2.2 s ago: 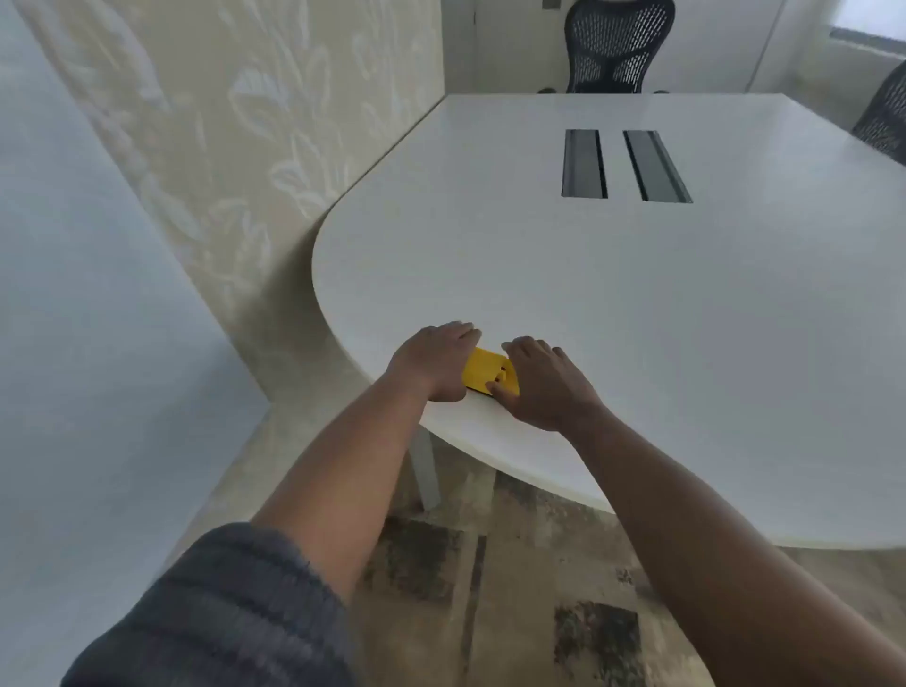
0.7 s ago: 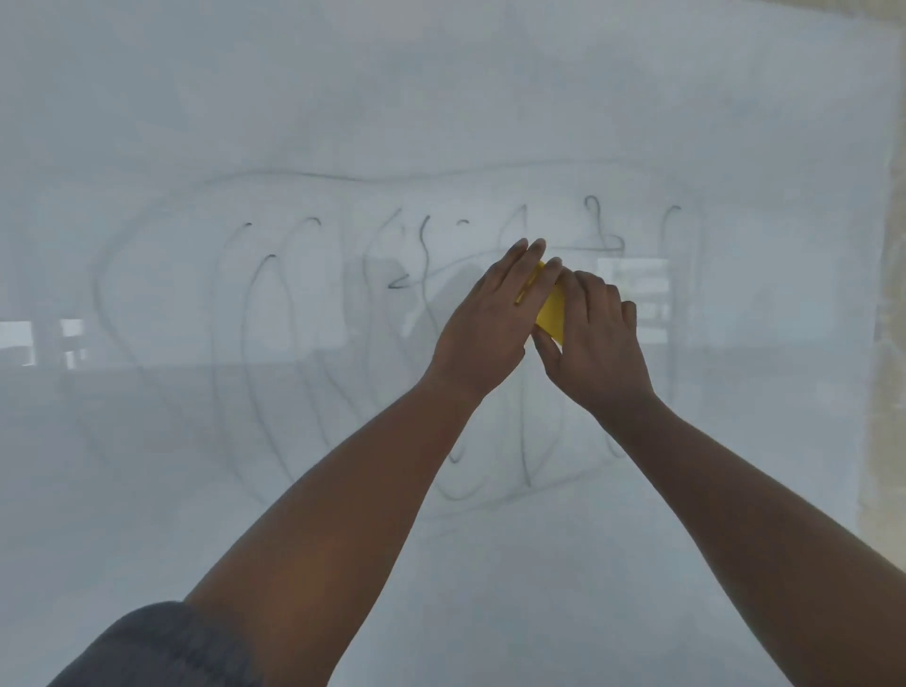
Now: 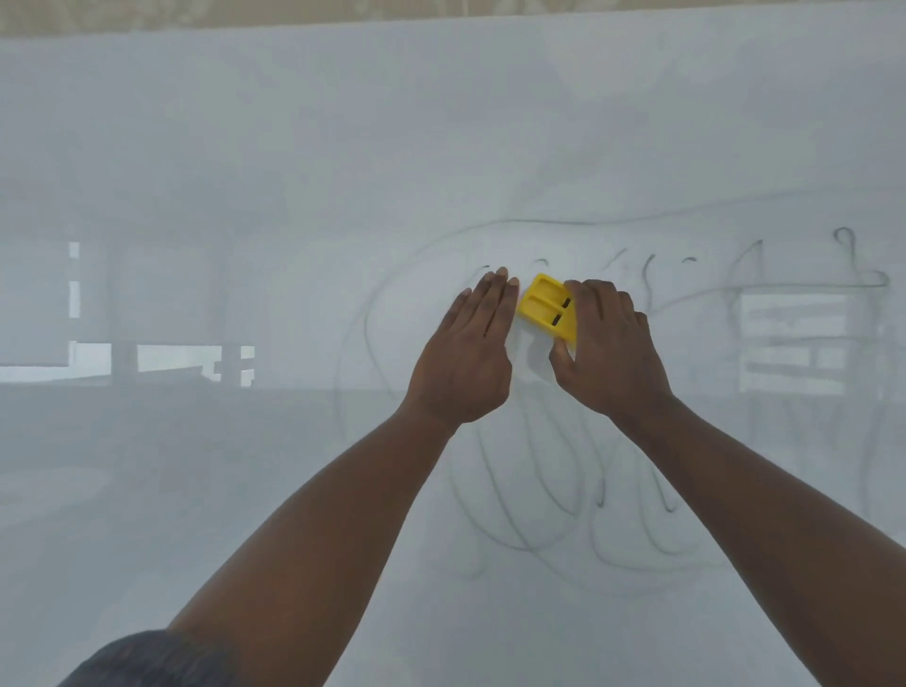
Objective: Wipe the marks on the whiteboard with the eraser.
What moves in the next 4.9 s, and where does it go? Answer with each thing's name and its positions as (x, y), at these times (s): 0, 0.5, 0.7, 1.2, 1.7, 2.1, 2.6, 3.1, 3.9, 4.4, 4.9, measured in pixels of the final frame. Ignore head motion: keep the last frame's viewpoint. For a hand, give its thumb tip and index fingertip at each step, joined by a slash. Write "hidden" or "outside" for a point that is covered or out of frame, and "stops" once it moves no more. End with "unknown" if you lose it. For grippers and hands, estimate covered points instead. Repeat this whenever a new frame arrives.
yellow whiteboard eraser: (562, 314) (424, 244) (383, 267) (356, 480) (525, 589) (529, 538) (519, 462) (476, 437) (500, 232) (569, 237) (408, 340)
left hand: (492, 350)/(505, 283) (298, 326)/(287, 282) (292, 325)/(287, 283) (289, 329)/(279, 285) (353, 365)/(337, 316) (357, 364)/(341, 316) (334, 337)/(314, 289) (334, 337)/(315, 290) (389, 290)/(375, 242) (396, 287)/(379, 239) (349, 308)/(337, 266)
right hand: (566, 346)/(576, 292) (417, 262)/(430, 213) (377, 286)/(386, 238) (341, 497)/(341, 460) (509, 580)/(556, 571) (509, 528)/(558, 530) (498, 451)/(546, 446) (455, 430)/(502, 419) (482, 233)/(522, 209) (547, 235)/(589, 219) (396, 342)/(423, 313)

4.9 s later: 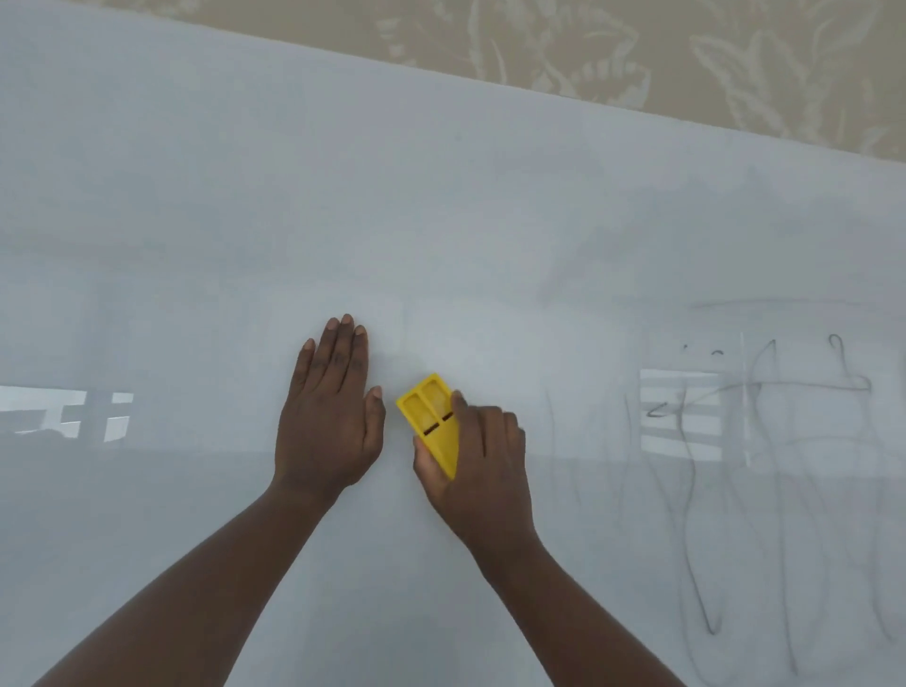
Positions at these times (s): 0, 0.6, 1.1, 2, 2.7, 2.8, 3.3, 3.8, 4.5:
yellow whiteboard eraser: (443, 433) (715, 411) (545, 529) (791, 310) (864, 385) (805, 383) (666, 540) outside (830, 619)
left hand: (368, 388)/(352, 331) (437, 402)/(424, 340) (443, 406)/(428, 345) (645, 364)/(620, 309) (644, 364)/(624, 310) (642, 366)/(624, 313) (620, 431)/(602, 374) (622, 483)/(607, 422) (623, 484)/(611, 423)
right hand: (428, 435)/(463, 399) (696, 401)/(742, 404) (523, 532)/(560, 492) (777, 307)/(816, 292) (845, 382)/(885, 381) (787, 379)/(829, 369) (644, 537)/(683, 510) outside (803, 604)/(851, 602)

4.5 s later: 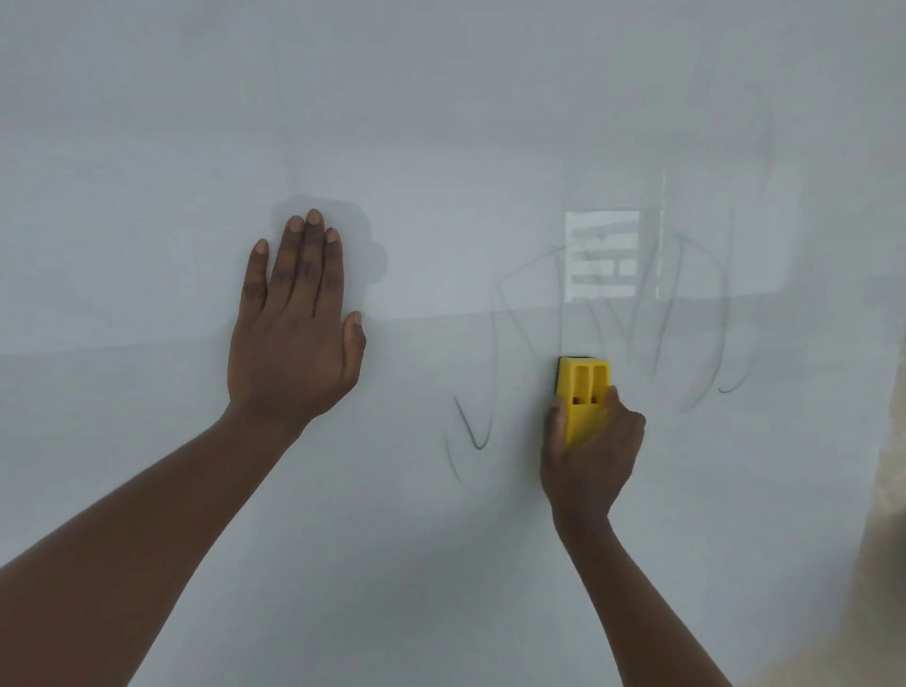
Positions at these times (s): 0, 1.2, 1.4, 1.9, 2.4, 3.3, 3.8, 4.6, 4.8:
yellow whiteboard eraser: (585, 411) (748, 266) (705, 270) (570, 385) (760, 379) (780, 306) (675, 395) (775, 85) (682, 59)
left hand: (349, 305)/(321, 228) (430, 199)/(400, 122) (434, 198)/(401, 121) (478, 246)/(454, 169) (527, 241)/(510, 167) (530, 243)/(509, 172) (538, 246)/(516, 177) (556, 206)/(524, 132) (555, 208)/(517, 136)
right hand: (560, 401)/(610, 392) (734, 252)/(773, 264) (690, 260)/(730, 261) (549, 388)/(586, 354) (742, 374)/(780, 380) (763, 298)/(801, 303) (657, 396)/(689, 374) (765, 73)/(799, 82) (668, 52)/(713, 31)

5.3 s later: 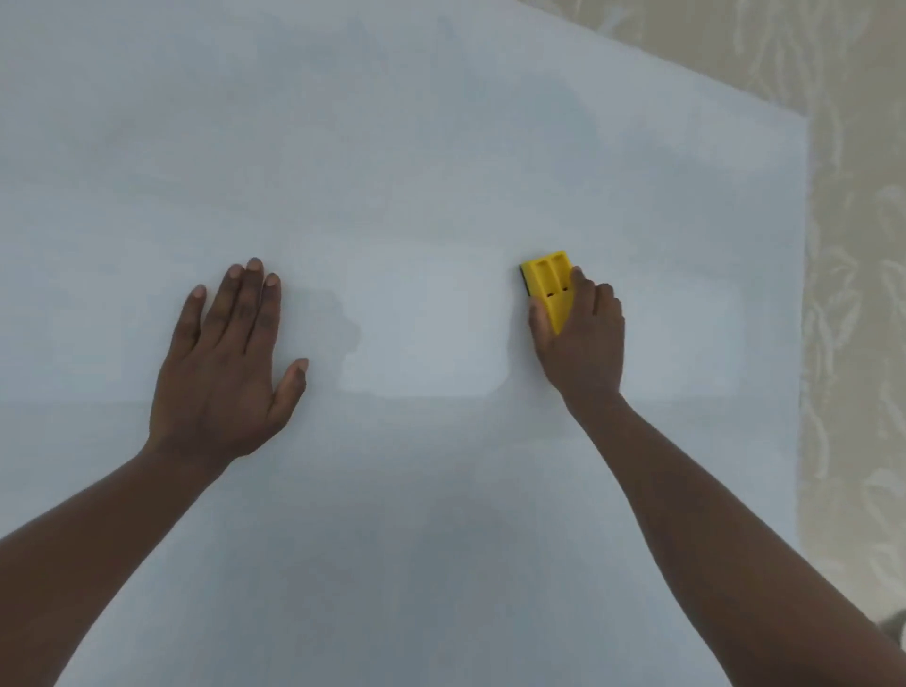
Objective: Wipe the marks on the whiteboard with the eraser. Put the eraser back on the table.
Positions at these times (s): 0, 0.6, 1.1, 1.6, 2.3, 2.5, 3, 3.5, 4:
yellow whiteboard eraser: (555, 299) (481, 590) (283, 372) (110, 436) (283, 474) (443, 519) outside outside outside
left hand: (297, 353)/(263, 277) (232, 380)/(199, 300) (105, 458)/(119, 376) (58, 465)/(78, 371) (226, 496)/(237, 426) (387, 535)/(393, 463) outside outside outside
right hand: (541, 299)/(581, 277) (453, 582)/(502, 579) (255, 371)/(318, 345) (81, 465)/(106, 380) (321, 514)/(356, 460) (487, 569)/(515, 514) outside outside outside

